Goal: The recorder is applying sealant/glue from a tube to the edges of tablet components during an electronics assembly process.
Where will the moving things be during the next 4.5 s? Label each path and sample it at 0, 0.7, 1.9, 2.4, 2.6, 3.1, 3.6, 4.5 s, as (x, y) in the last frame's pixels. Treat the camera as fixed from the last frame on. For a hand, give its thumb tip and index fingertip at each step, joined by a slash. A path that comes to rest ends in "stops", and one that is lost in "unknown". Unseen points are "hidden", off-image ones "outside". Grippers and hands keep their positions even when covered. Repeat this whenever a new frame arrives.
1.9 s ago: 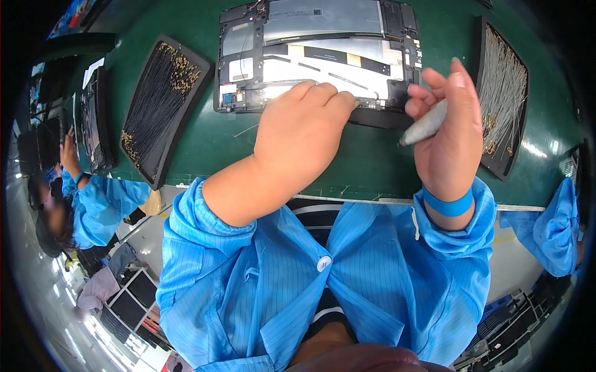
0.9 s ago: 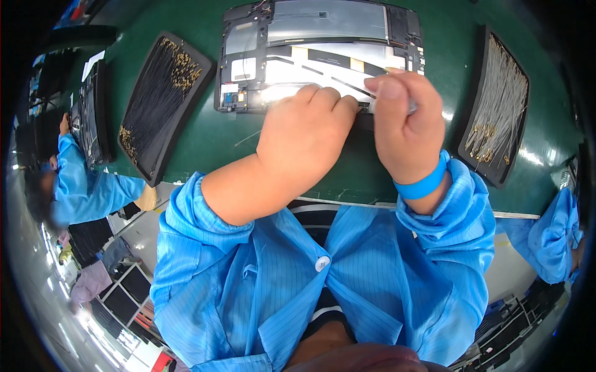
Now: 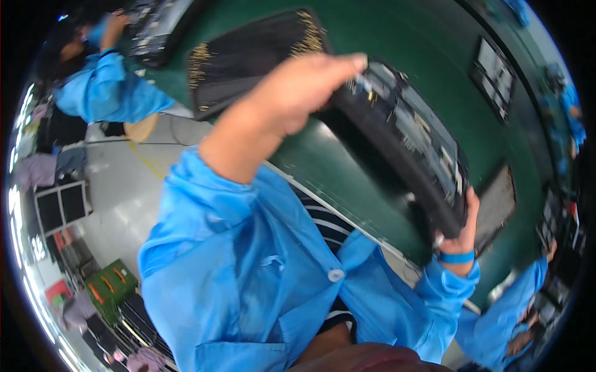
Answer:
open tablet chassis on foam pad: (405, 139) (504, 99) outside outside outside outside hidden hidden
open tablet chassis on foam pad: (494, 77) (494, 77) (494, 77) (457, 23) (459, 19) (411, 67) (396, 145) (396, 145)
white tube-shaped applicator: (439, 241) (444, 212) (420, 48) (462, 74) (462, 67) (388, 165) (362, 229) (359, 188)
right hand: (471, 189)/(450, 177) (461, 163)/(457, 158) (444, 22)/(433, 28) (481, 67)/(469, 63) (481, 50)/(471, 53) (411, 116)/(384, 121) (338, 189)/(320, 188) (357, 145)/(349, 136)

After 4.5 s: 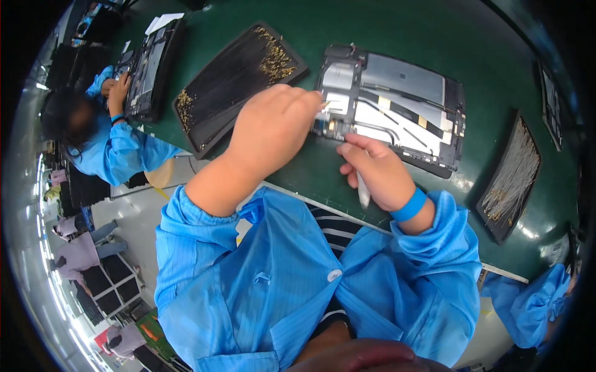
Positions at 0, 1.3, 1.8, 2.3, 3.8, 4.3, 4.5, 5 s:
white tube-shaped applicator: (363, 188) hidden (394, 134) (389, 132) (386, 123) (388, 122) (384, 135) hidden
thin black antenna cable: (331, 123) hidden (280, 131) (279, 130) (290, 107) (359, 170) (358, 170) hidden
left hand: (313, 107)/(315, 98) (349, 140)/(354, 134) (346, 142)/(355, 134) (346, 140)/(355, 133) (304, 110)/(303, 109) (341, 160)/(345, 155) (343, 153)/(347, 148) (335, 153)/(336, 145)
right hand: (346, 146)/(341, 138) (391, 172)/(391, 164) (425, 115)/(412, 98) (399, 118)/(401, 101) (399, 89)/(391, 93) (404, 85)/(391, 89) (380, 88)/(373, 88) (341, 105)/(344, 96)

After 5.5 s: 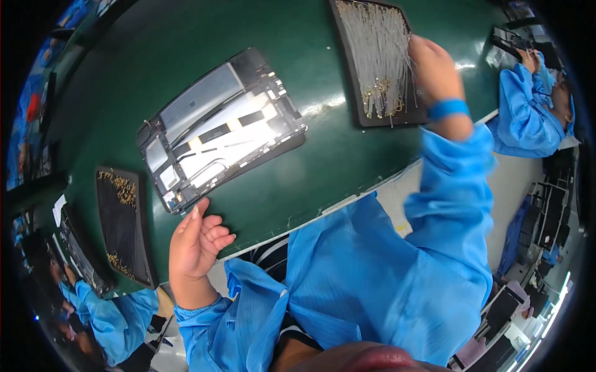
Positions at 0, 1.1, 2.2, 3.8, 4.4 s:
open tablet chassis on foam pad: (222, 130) (222, 130) (219, 138) (100, 89) (83, 88)
white tube-shaped applicator: hidden (323, 221) (276, 138) (180, 70) (119, 71)
thin grey antenna cable: hidden (251, 194) (204, 137) hidden hidden
left hand: (192, 213)/(207, 203) (286, 212)/(278, 191) (256, 167)/(252, 156) (167, 165)/(151, 161) (176, 158)/(168, 152)
right hand: (400, 40)/(395, 39) (295, 196)/(294, 205) (284, 109)/(277, 94) (150, 28)/(154, 44) (96, 62)/(101, 71)

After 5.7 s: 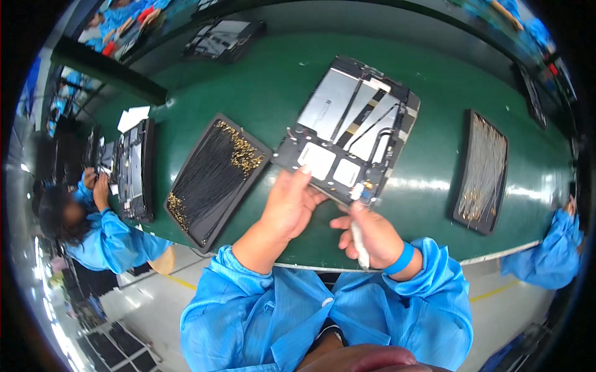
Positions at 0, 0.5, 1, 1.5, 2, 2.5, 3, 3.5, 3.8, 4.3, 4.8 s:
open tablet chassis on taped foam pad: (349, 130) (356, 179) (356, 179) (356, 179) (356, 179) (354, 179) (353, 181) (352, 187) stops
white tube-shaped applicator: (359, 242) (337, 271) (341, 274) (366, 258) (372, 266) (375, 213) (365, 212) (353, 210) (361, 200) (359, 205) (331, 190)
thin black antenna cable: hidden hidden hidden (316, 218) (348, 246) (274, 240) (272, 238) (280, 226) (285, 218) (340, 247) (334, 248)
left hand: (310, 165)/(323, 155) (233, 151)/(223, 146) (222, 162)/(219, 166) (292, 224)/(293, 224) (333, 250)/(338, 243) (335, 223)/(335, 219) (334, 225)/(337, 218) (330, 225)/(329, 218) (282, 219)/(294, 223) (327, 241)/(331, 238) (324, 231)/(326, 238)
right hand: (356, 199)/(335, 215) (311, 273)/(300, 256) (310, 263)/(302, 252) (341, 222)/(331, 213) (354, 239)/(349, 249) (395, 186)/(382, 175) (384, 197)/(373, 187) (353, 188)/(350, 179) (378, 170)/(366, 163) (370, 177)/(359, 166) (320, 200)/(320, 188)

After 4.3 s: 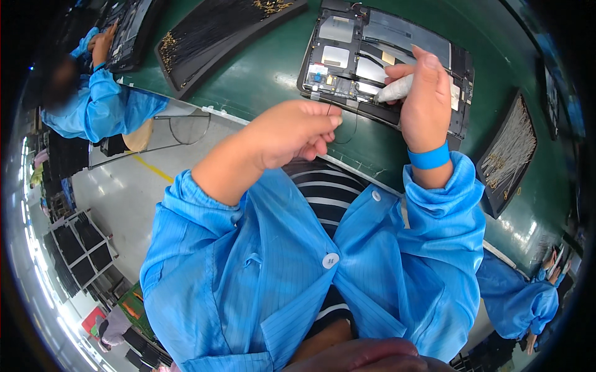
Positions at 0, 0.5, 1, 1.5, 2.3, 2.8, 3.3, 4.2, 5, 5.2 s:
white tube-shaped applicator: (396, 89) (364, 65) hidden hidden hidden (474, 189) (427, 194) (408, 179) (404, 185) (405, 188)
thin grey antenna cable: hidden hidden hidden hidden hidden hidden (406, 157) (387, 134) (392, 141) (396, 144)
left hand: (339, 121)/(342, 124) (339, 108)/(337, 121) (348, 95)/(351, 116) (353, 97)/(353, 116) (356, 101)/(351, 123) (360, 112)/(356, 129) (385, 158)/(395, 133) (370, 137)/(373, 124) (378, 152)/(387, 135) (382, 155)/(391, 141)
right hand: (425, 55)/(408, 51) (349, 68)/(351, 62) (526, 165)/(526, 161) (502, 154)/(504, 158) (536, 187)/(528, 192) (495, 165)/(476, 159) (436, 163)/(425, 168) (403, 143)/(392, 148) (398, 151)/(391, 155) (399, 153)/(392, 157)

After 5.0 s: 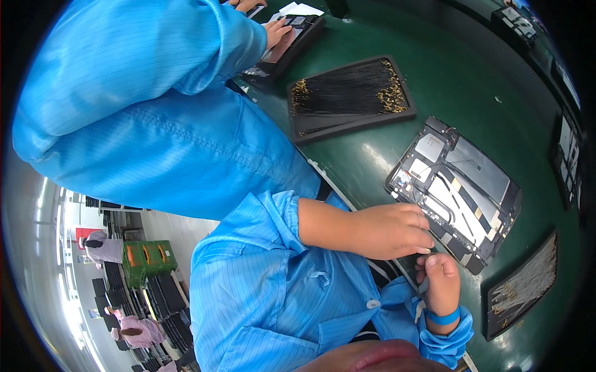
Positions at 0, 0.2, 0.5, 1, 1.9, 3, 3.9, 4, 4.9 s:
white tube-shaped applicator: (423, 286) (423, 288) (425, 286) (466, 277) (450, 251) (445, 246) (448, 247) (459, 248) (487, 246)
thin grey antenna cable: (429, 249) (431, 253) (430, 255) (400, 147) (391, 152) (373, 168) hidden hidden (444, 173)
left hand: (415, 254)/(427, 244) (417, 257)/(428, 249) (418, 254)/(428, 249) (421, 225)/(429, 219) (407, 226)/(412, 218) (386, 223)/(388, 216) (417, 225)/(424, 221) (420, 221)/(427, 217) (458, 232)/(463, 228)
right hand: (430, 258)/(424, 259) (430, 260)/(425, 261) (432, 259)/(425, 260) (497, 260)/(491, 243) (472, 225)/(467, 215) (463, 216)/(460, 210) (473, 226)/(464, 212) (488, 231)/(477, 215) (509, 249)/(511, 234)

